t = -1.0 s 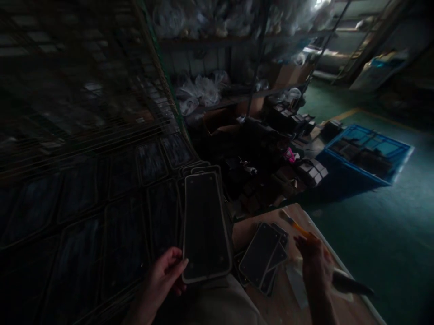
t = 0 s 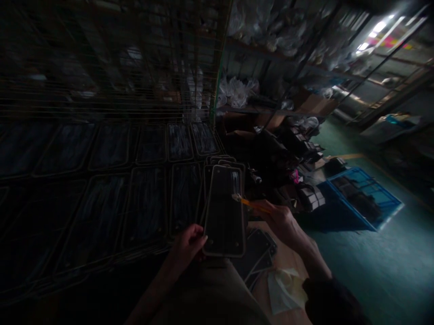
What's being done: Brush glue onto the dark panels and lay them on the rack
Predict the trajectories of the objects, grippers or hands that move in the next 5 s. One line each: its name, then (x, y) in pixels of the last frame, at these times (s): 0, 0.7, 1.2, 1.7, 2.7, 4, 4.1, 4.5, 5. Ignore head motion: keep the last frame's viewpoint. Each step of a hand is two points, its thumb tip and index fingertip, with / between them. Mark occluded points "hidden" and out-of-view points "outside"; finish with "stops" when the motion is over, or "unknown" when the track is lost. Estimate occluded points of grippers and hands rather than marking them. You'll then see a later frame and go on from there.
yellow-handled glue brush: (250, 203) (239, 179) (228, 198) (242, 213) (251, 209) (242, 208) (241, 197) (249, 188) (246, 177)
right hand: (257, 210)/(250, 204) (246, 179)/(240, 177) (235, 203)/(228, 199) (255, 209)/(247, 209) (266, 217)/(256, 211) (254, 204)/(247, 205) (253, 194)/(246, 195) (257, 197)/(252, 192) (253, 185)/(248, 180)

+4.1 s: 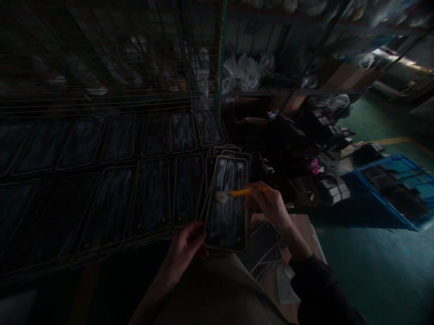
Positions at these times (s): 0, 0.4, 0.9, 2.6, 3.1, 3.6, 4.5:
yellow-handled glue brush: (240, 192) (251, 182) (248, 170) hidden hidden (254, 196) (243, 183)
dark rectangular panel with pale trim: (228, 203) (227, 203) (227, 205) (75, 215) (59, 218) (45, 220) (45, 220)
left hand: (207, 232)/(205, 226) (206, 231)/(205, 226) (208, 231)/(206, 226) outside unknown
right hand: (253, 189)/(247, 190) (259, 192)/(254, 186) (256, 179)/(250, 173) unknown

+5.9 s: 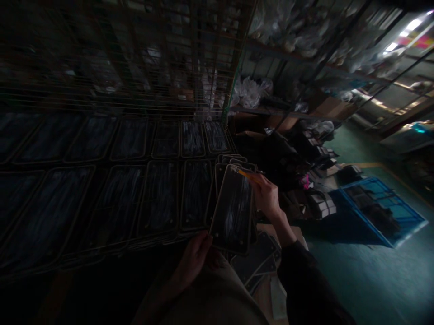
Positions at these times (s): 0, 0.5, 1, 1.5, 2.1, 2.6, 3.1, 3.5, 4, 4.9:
yellow-handled glue brush: (244, 174) (239, 221) (247, 196) (253, 177) (253, 225) (250, 239) (265, 242) (269, 225) (279, 236) (269, 179)
dark rectangular panel with pale trim: (233, 209) (232, 206) (233, 207) (232, 208) (234, 207) (234, 206) (236, 207) (238, 208) (240, 209) (245, 210)
left hand: (215, 236)/(215, 243) (214, 235)/(213, 243) (213, 237)/(214, 240) (213, 237)/(215, 236) (215, 236)/(216, 246) (216, 237)/(218, 246) (218, 238)/(218, 247) (219, 238)/(220, 247) (225, 238)/(224, 240) (227, 236)/(228, 225)
right hand: (251, 180)/(246, 176) (250, 225)/(243, 221) (260, 198)/(254, 196) (263, 177)/(258, 177) (265, 224)/(258, 219) (260, 245)/(253, 239) (280, 241)/(274, 239) (282, 228)/(275, 225) (292, 230)/(286, 238) (275, 191)/(270, 184)

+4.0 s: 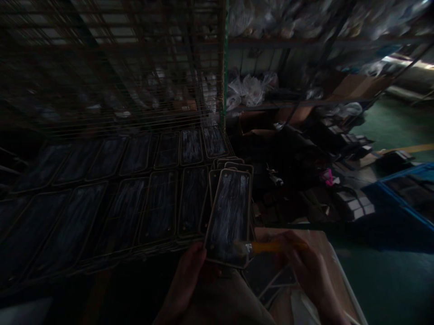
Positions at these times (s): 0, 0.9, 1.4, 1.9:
yellow-handled glue brush: (267, 246) (259, 181) (260, 180) hidden
dark rectangular panel with pale trim: (229, 216) (233, 217) (228, 216) (224, 190)
left hand: (209, 247)/(212, 249) (209, 246)/(218, 233) (205, 244)/(216, 225) (195, 196)/(206, 187)
right hand: (281, 239)/(277, 248) (264, 194)/(261, 187) (258, 197)/(258, 189) unknown

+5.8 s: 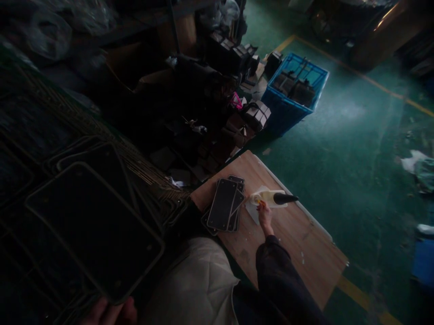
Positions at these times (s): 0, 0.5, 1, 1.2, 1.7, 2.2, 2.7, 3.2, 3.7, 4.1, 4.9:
yellow-handled glue brush: (260, 204) (259, 207) (265, 208) (263, 212) (263, 215) (220, 210) (40, 192) (26, 185) (69, 285) (29, 277) outside
dark rectangular panel with pale trim: hidden hidden (95, 228) (95, 230) (106, 230) (108, 230) (87, 241) (80, 243) (69, 246) (70, 246) (60, 251)
right hand: (261, 203)/(259, 202) (258, 211)/(257, 207) (269, 207)/(264, 206) (266, 209)/(263, 209) (271, 210)/(265, 214) unknown

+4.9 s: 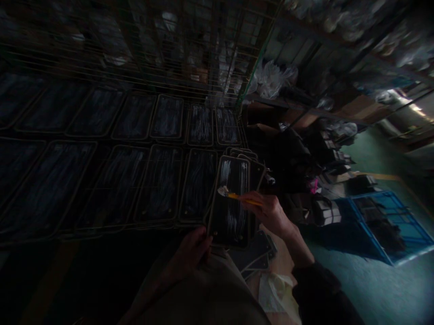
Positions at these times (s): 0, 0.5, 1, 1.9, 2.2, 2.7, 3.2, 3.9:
yellow-handled glue brush: (239, 197) (250, 216) (248, 176) (250, 246) (278, 237) (275, 223) (271, 229) (278, 210)
dark rectangular panel with pale trim: (229, 200) (231, 200) (232, 201) (234, 203) (236, 204) (239, 205) (242, 205) (239, 208)
left hand: (215, 235)/(209, 245) (214, 236)/(210, 246) (215, 237)/(210, 245) (218, 238)/(213, 248) (219, 240)/(214, 248) (223, 240)/(214, 242) (226, 240)/(218, 234) (214, 235)/(216, 230)
right hand: (244, 203)/(238, 198) (260, 214)/(254, 212) (252, 182)/(249, 179) (258, 252)/(251, 248) (287, 241)/(279, 236) (285, 227)/(276, 221) (283, 230)/(274, 226) (256, 221)/(256, 208)

